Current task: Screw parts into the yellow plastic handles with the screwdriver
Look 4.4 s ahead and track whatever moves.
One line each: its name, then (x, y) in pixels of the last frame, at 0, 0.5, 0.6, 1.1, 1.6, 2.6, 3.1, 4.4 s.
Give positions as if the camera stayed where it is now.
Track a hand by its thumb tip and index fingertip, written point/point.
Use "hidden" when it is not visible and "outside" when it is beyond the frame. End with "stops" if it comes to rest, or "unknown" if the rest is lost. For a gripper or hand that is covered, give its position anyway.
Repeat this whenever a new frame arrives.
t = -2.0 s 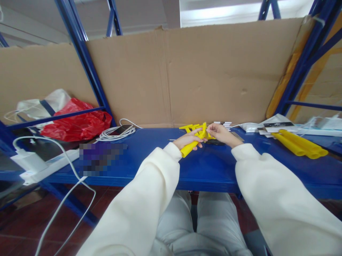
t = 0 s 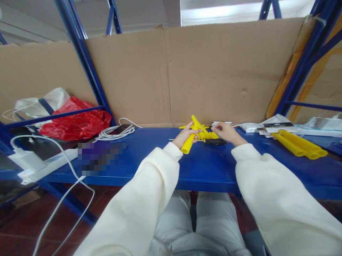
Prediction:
black and yellow screwdriver: (207, 142) (208, 139) (209, 137) (220, 123) (239, 124) (241, 122) (242, 122) (240, 119)
left hand: (200, 133)/(196, 120) (197, 131)/(191, 123) (196, 132)/(190, 123) (196, 132)/(191, 124) (197, 131)/(191, 123) (196, 136)/(192, 125) (196, 136)/(191, 125) (195, 134)/(188, 122)
right hand: (209, 128)/(214, 131) (218, 144)/(221, 141) (217, 141)/(220, 139) (229, 109)/(231, 116) (257, 105)/(254, 114) unknown

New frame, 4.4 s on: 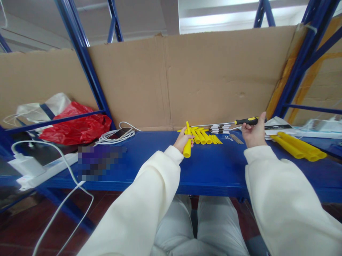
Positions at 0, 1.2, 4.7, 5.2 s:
black and yellow screwdriver: (238, 122) (233, 120) stops
right hand: (262, 113)/(256, 119) (259, 113)/(254, 121) (255, 113)/(254, 119) (253, 113)/(253, 121)

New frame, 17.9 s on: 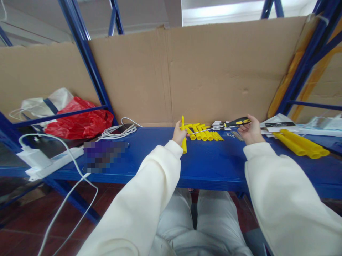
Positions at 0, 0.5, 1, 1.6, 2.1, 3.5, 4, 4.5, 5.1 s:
yellow plastic T-shaped scraper handle: (184, 135) (184, 135) (184, 135) (184, 136) (186, 137) (192, 139) (190, 143) (194, 141) (192, 141)
black and yellow screwdriver: (227, 124) (224, 126) (210, 135) (213, 142) stops
left hand: (189, 130)/(181, 119) (188, 130)/(181, 119) (188, 131)/(182, 119) (189, 131)/(183, 120) (190, 132)/(185, 122) (197, 135)/(189, 125) (196, 138)/(195, 131) stops
right hand: (244, 113)/(251, 123) (239, 114)/(247, 121) (222, 128)/(224, 132) (222, 135)/(225, 136) (226, 135)/(227, 140) (222, 134)/(225, 140) stops

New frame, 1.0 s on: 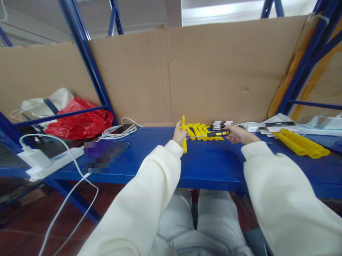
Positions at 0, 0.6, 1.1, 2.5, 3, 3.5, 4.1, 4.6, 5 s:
yellow plastic T-shaped scraper handle: (184, 135) (185, 136) (186, 137) (192, 139) (190, 143) (194, 141) (193, 141) stops
black and yellow screwdriver: (211, 135) (214, 141) stops
left hand: (188, 131)/(182, 119) (190, 131)/(183, 120) (190, 132)/(186, 122) (198, 135)/(189, 125) (197, 138)/(195, 131) (198, 136)/(199, 129) (196, 136)/(197, 130) (199, 138)/(197, 127) (199, 141)/(196, 131)
right hand: (223, 128)/(224, 132) (222, 135)/(225, 136) (226, 135)/(227, 140) (222, 134)/(226, 139) stops

